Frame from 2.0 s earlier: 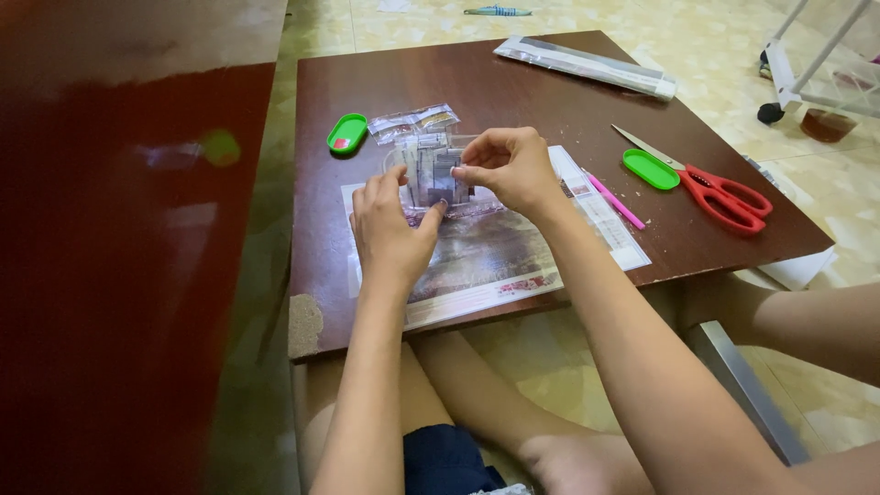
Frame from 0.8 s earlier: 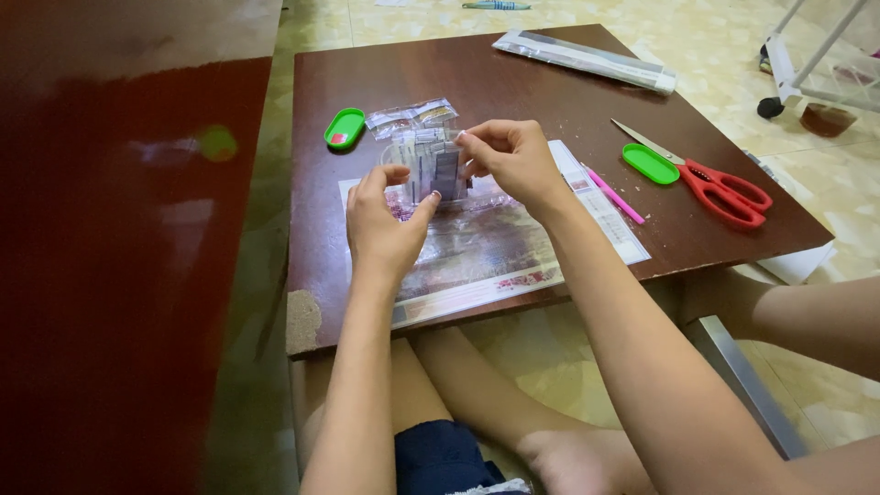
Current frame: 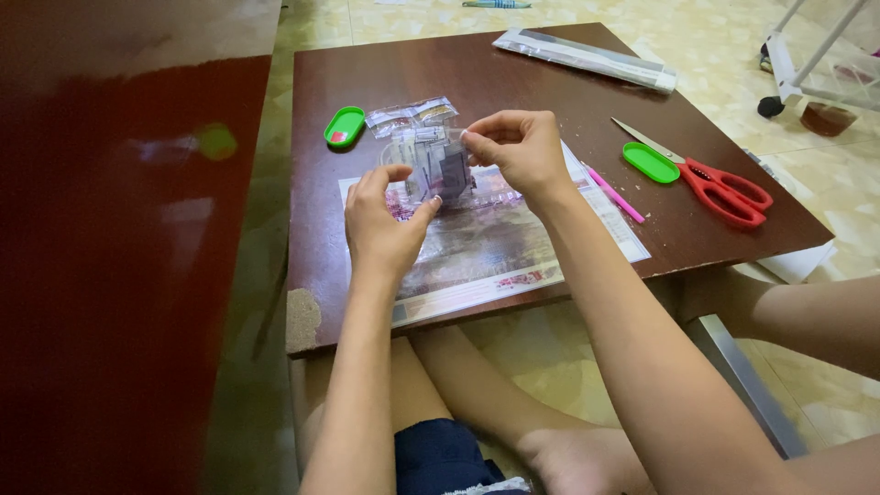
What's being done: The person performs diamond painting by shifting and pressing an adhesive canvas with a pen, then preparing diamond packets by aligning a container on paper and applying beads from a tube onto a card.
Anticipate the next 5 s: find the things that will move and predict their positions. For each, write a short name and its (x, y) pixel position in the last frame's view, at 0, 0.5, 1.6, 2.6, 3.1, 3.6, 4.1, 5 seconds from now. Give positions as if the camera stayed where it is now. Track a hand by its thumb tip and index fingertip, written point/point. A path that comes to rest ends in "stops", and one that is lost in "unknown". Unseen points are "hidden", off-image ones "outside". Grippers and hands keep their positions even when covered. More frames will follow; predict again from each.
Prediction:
left hand: (433, 207)/(410, 178) (430, 206)/(414, 179) (439, 206)/(412, 171) (435, 208)/(404, 161) (438, 205)/(421, 179) (430, 204)/(403, 158) (437, 210)/(417, 172) (439, 209)/(411, 168)
right hand: (465, 140)/(469, 130) (458, 132)/(466, 137) (478, 132)/(477, 131) (469, 163)/(471, 127) (462, 132)/(460, 125) (464, 168)/(460, 136) (481, 149)/(476, 124) (456, 148)/(450, 147)

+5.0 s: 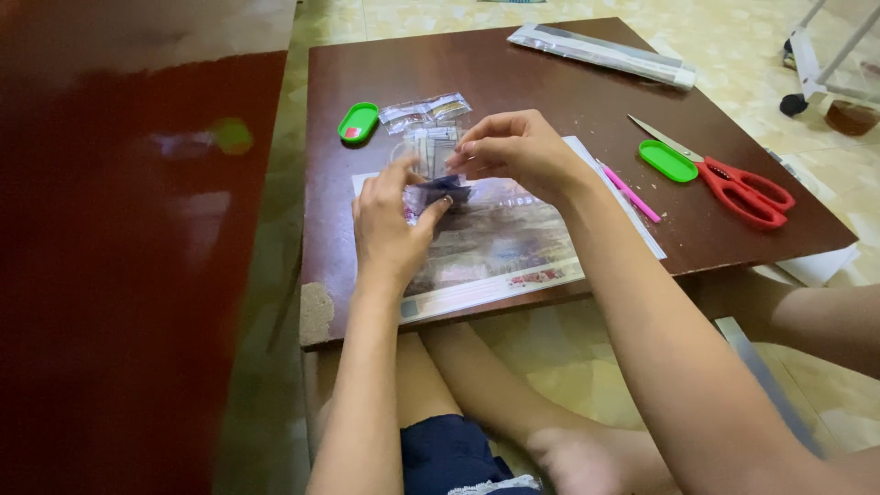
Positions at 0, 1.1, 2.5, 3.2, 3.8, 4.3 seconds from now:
left hand: (448, 207)/(420, 166) (431, 198)/(423, 191) (437, 202)/(423, 194) (432, 189)/(418, 184) (431, 192)/(422, 187) (429, 198)/(421, 191)
right hand: (466, 147)/(459, 145) (471, 139)/(452, 135) (455, 172)/(443, 164) (461, 130)/(462, 128) (467, 136)/(475, 131) (463, 135)/(472, 132)

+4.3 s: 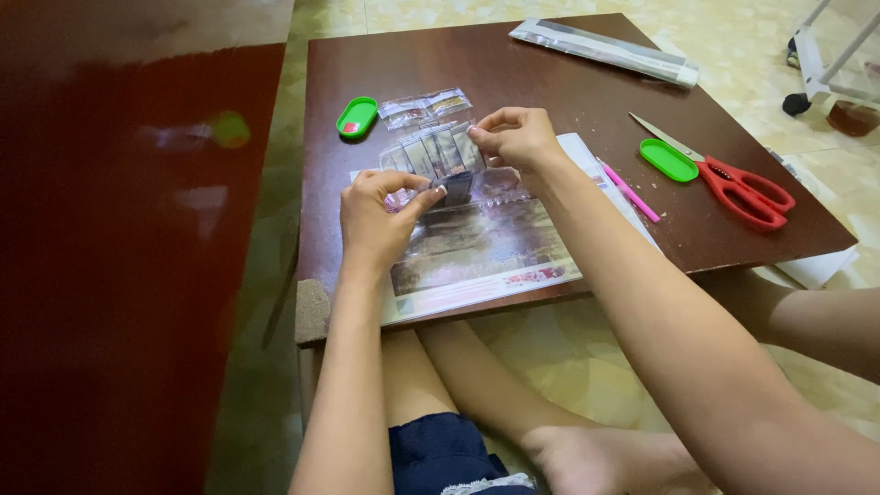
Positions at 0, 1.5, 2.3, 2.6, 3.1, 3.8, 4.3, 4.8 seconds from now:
clear plastic container: (463, 165) (469, 174) (490, 157) (522, 128) (547, 125) stops
bunch of small bead packets: (440, 161) (438, 182) (452, 160) (497, 124) (507, 118) stops
small packet of dark beads: hidden (475, 134) (573, 105) (575, 97) (517, 122) (414, 186) (427, 179) (419, 191)
left hand: (434, 196)/(427, 190) (403, 153)/(371, 152) (397, 164)/(383, 161) (437, 142)/(447, 150) (414, 172)/(414, 176) (369, 148)/(398, 162) (346, 186)/(400, 151) (359, 193)/(418, 146)
right hand: (470, 134)/(478, 130) (504, 110)/(506, 115) (606, 84)/(604, 91) (608, 80)/(604, 84) (535, 105)/(534, 99) (443, 182)/(417, 222) (447, 190)/(458, 179) (440, 201)/(454, 177)

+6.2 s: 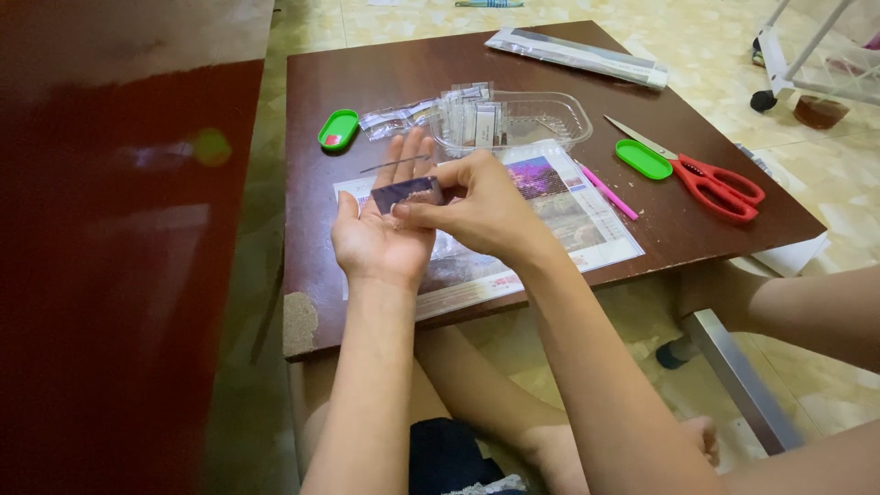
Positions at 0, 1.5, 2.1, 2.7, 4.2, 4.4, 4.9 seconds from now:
small packet of dark beads: (404, 190) (418, 177) (397, 138) (408, 167) (477, 139) stops
pink applicator pen: (608, 193) (608, 193) (608, 193) (608, 193) (608, 193) (581, 185) (611, 134)
diamond painting canvas: (481, 228) (481, 228) (481, 228) (481, 228) (481, 228) (466, 225) (453, 235)
left hand: (338, 192)/(396, 137) (336, 189)/(392, 134) (364, 193)/(393, 173) (367, 193)/(374, 181) (358, 203)/(397, 174) (400, 201)/(447, 182) (350, 215)/(395, 193)
right hand: (404, 217)/(409, 211) (398, 195)/(415, 198) (404, 146)/(391, 158) (442, 145)/(387, 162) (582, 126)/(589, 122) (579, 176)/(596, 176) (620, 133)/(633, 129)

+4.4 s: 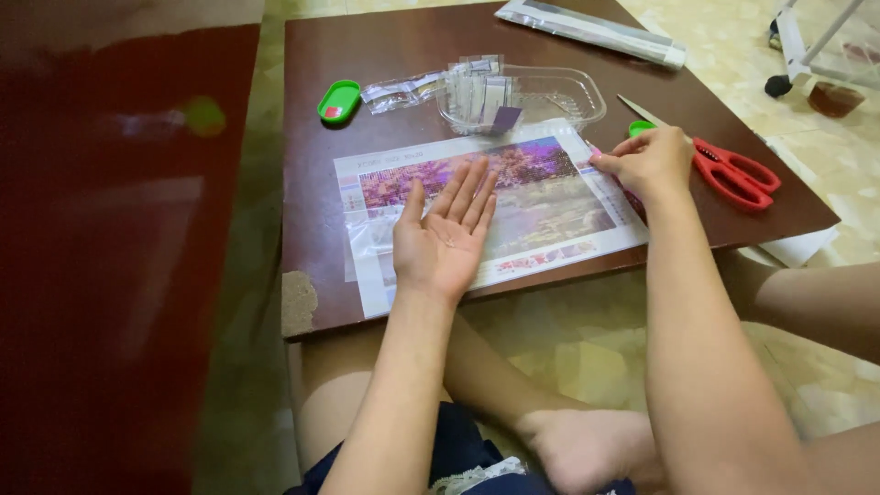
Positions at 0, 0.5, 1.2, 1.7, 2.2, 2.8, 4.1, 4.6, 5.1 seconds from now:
pink applicator pen: (613, 170) (652, 116) (581, 122) (483, 177) (468, 195) (468, 196) (467, 197) (467, 198) (474, 196)
diamond painting canvas: (485, 210) (473, 220) (428, 228) stops
left hand: (415, 183)/(464, 165) (363, 198)/(409, 176) (368, 193)/(414, 161) (337, 200)/(427, 156) (321, 203)/(422, 154) stops
right hand: (598, 163)/(615, 163) (646, 118)/(659, 115) (606, 117)/(575, 94) (461, 168)/(449, 177) (449, 182)/(449, 199) (447, 184)/(446, 203) (444, 187)/(446, 203) (442, 186)/(445, 202) (450, 181)/(447, 197)

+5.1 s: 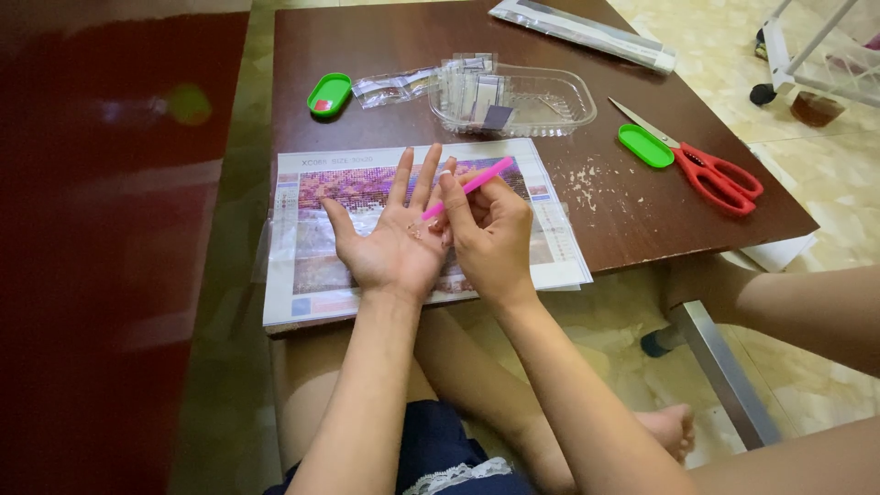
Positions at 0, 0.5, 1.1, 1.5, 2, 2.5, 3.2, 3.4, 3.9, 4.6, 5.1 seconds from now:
pink applicator pen: (466, 188) (563, 140) (531, 144) (521, 147) (517, 147) (548, 137) (501, 200) (501, 203) (495, 209) (486, 202) (486, 202)
right hand: (443, 177)/(440, 193) (551, 122)/(540, 144) (518, 132)/(517, 150) (506, 135)/(507, 150) (499, 137)/(502, 152) (531, 125)/(521, 135) (481, 198)/(484, 194) (478, 202)/(485, 197) (475, 204)/(483, 200) (465, 197)/(480, 196) (468, 196)/(478, 194)

